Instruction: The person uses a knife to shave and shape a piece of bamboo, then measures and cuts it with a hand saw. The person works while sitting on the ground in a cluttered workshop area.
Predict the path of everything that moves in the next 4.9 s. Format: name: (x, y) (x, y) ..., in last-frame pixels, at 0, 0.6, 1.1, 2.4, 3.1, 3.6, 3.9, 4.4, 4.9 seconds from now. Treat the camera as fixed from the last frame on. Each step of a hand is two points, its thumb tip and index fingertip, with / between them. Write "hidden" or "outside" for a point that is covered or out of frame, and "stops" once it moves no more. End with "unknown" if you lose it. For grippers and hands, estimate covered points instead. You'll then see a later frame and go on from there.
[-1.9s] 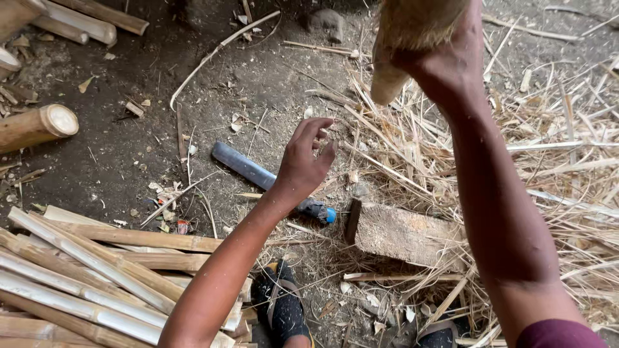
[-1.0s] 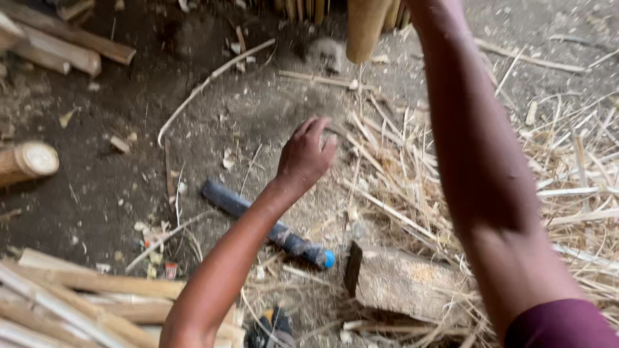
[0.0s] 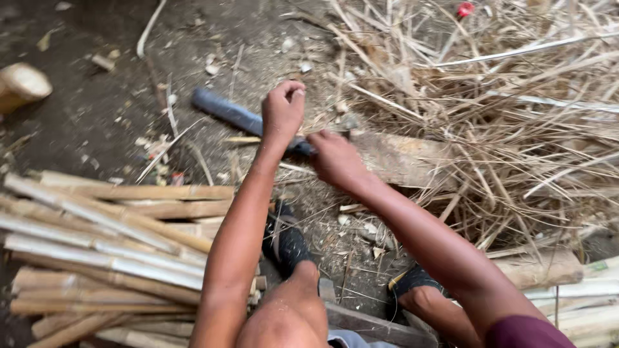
machete with blue-tipped handle: (253, 123) (413, 135) outside (608, 118) (570, 142) outside outside (612, 190) (593, 189)
pile of bamboo shavings: (493, 106) (493, 106) (493, 106) (547, 83) (534, 60) (527, 71) (542, 59) outside outside
rectangular wooden block: (401, 161) (401, 161) (401, 161) (401, 161) (401, 161) (401, 161) (401, 161) (454, 158) (420, 166)
left hand: (298, 92)/(300, 89) (371, 141)/(368, 134) (391, 78)/(357, 72) (509, 25)/(485, 21) (527, 81)/(498, 46) (523, 156)/(483, 119) (537, 94)/(523, 90) (445, 195)/(480, 143) (410, 193)/(440, 143)
right hand: (315, 156)/(314, 142) (446, 184)/(450, 169) (549, 247)/(554, 252) (575, 124)/(580, 124) (542, 155)/(545, 154) (574, 198)/(582, 199) (592, 206)/(598, 208) (559, 217)/(568, 214) (548, 216)/(558, 211)

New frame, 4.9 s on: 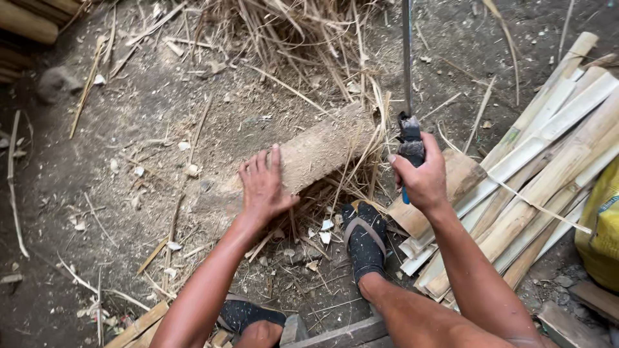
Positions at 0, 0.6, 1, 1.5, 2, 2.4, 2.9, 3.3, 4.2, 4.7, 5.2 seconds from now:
machete with blue-tipped handle: (408, 104) (510, 63) (464, 79) (376, 101) (253, 157) (221, 183) (200, 98) (231, 137) (404, 140) (532, 134) (544, 100)
rectangular wooden block: (295, 162) (312, 31) (310, 46) stops
handful of thin bamboo scraps: hidden (364, 143) (364, 143) (275, 97) (184, 210) (231, 191) (184, 137) hidden hidden hidden hidden
left hand: (297, 199)/(277, 143) (364, 17)/outside (373, 88)/(361, 55) (261, 128)/(265, 131) (241, 200)/(215, 201) (269, 202)/(254, 198) (196, 110)/(183, 102) (182, 216)/(150, 218) (266, 247)/(240, 233) (344, 187)/(347, 182) (379, 208)/(376, 182)
right hand: (394, 157)/(406, 140) (457, 131)/(472, 125) (431, 141)/(442, 133) (380, 153)/(392, 143) (315, 178)/(317, 158) (277, 200)/(276, 183) (240, 101)/(236, 80) (289, 149)/(284, 121) (434, 168)/(445, 151) (512, 157)/(540, 147) (469, 134)/(516, 114)

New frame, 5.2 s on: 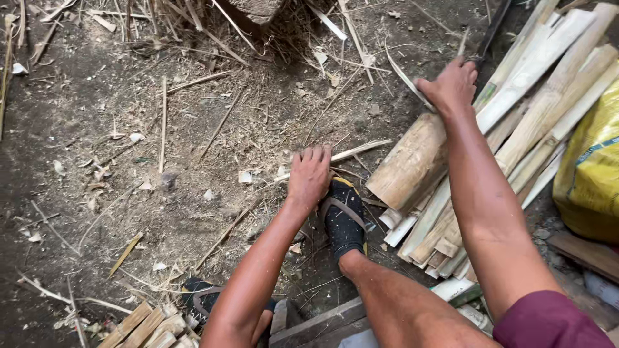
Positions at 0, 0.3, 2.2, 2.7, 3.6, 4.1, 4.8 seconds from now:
machete with blue-tipped handle: (488, 39) (459, 21) stops
rectangular wooden block: (256, 12) (256, 12) (256, 12) (256, 12) (256, 12) outside outside
left hand: (330, 174)/(325, 147) (320, 168)/(319, 165) (207, 116)/(193, 109) (272, 171)/(228, 147) (174, 60)/(146, 48) (198, 82)/(143, 46) (232, 124)/(190, 95)
right hand: (421, 83)/(468, 55) (410, 89)/(436, 74) unknown

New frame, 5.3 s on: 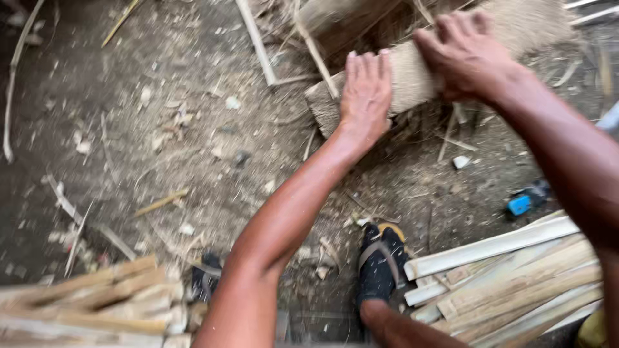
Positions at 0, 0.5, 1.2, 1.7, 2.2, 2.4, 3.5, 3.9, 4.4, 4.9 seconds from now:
rectangular wooden block: (435, 60) (301, 147) (293, 165) (314, 161) stops
black and yellow tape measure: hidden hidden hidden hidden outside outside outside outside (107, 320) outside
left hand: (379, 98)/(383, 32) (245, 206)/(234, 166) (252, 204)/(232, 157) (67, 267)/(57, 258) outside outside outside outside (119, 218)/(124, 218) (164, 314)/(163, 307)
right hand: (452, 82)/(420, 31) (311, 169)/(274, 130) (304, 189)/(282, 162) (165, 270)/(169, 262) outside outside outside outside (171, 226)/(166, 203) (145, 332)/(134, 331)

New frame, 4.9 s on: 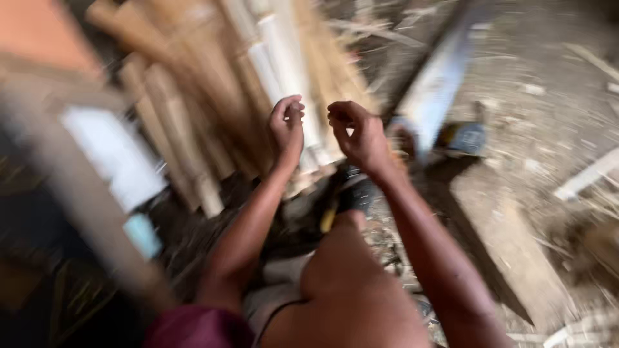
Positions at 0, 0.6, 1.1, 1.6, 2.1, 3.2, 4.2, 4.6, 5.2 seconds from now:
bunch of short bamboo slats: (174, 135) (185, 160) (188, 156) (194, 152) (167, 163) (489, 99) stops
short bamboo slat: hidden (223, 152) (202, 136) (213, 138) (197, 134) (488, 95) stops
short bamboo slat: hidden hidden hidden hidden hidden (188, 168) (188, 142) (376, 101) (455, 72)
flat bamboo slat: hidden hidden hidden hidden hidden (201, 157) (229, 158) (400, 123) (546, 165)
left hand: (294, 108)/(299, 103) (228, 176)/(208, 177) (204, 150)/(201, 159) (229, 151)/(204, 159) (216, 171)/(221, 166) (333, 114)/(334, 107) (256, 167)/(248, 163) (362, 141)/(369, 134) (501, 180)/(501, 160)
right hand: (338, 124)/(333, 109) (251, 192)/(249, 184) (234, 198)/(241, 178) (245, 194)/(254, 186) (240, 197)/(245, 181) (347, 131)/(357, 111) (272, 186)/(273, 171) (377, 171)/(385, 146) (522, 201)/(524, 189)

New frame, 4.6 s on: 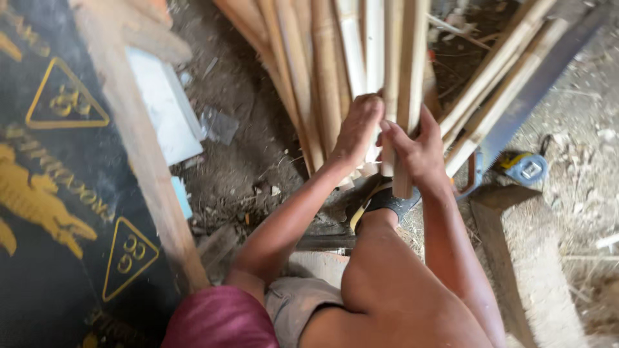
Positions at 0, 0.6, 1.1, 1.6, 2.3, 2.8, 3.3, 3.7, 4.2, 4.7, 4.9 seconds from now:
black and yellow tape measure: (524, 168) (524, 168) (524, 168) (524, 168) (520, 161) (602, 294) (555, 261) (511, 235) (581, 280) (563, 267) (561, 264)
short bamboo slat: (393, 77) (508, 101) stops
flat bamboo slat: (414, 82) (536, 152) (564, 217) (535, 249) (535, 261) (520, 249) (491, 230) (484, 224) stops
left hand: (377, 103)/(383, 104) (495, 158)/(496, 142) (508, 142)/(500, 141) (469, 154)/(472, 139) (456, 152)/(461, 140) (508, 195)/(510, 191) (484, 168)/(485, 166) (498, 221)/(485, 221) (486, 165)/(475, 164) (540, 178)/(536, 176) (542, 229)/(525, 207)
right hand: (387, 125)/(396, 110) (511, 181)/(514, 174) (570, 254)/(585, 238) (550, 245)/(585, 236) (504, 172)/(521, 162) (591, 291)/(594, 284) (573, 268)/(550, 245) (507, 235)/(506, 225) (562, 269)/(563, 288) (552, 263)/(553, 278) (557, 260)/(560, 272)

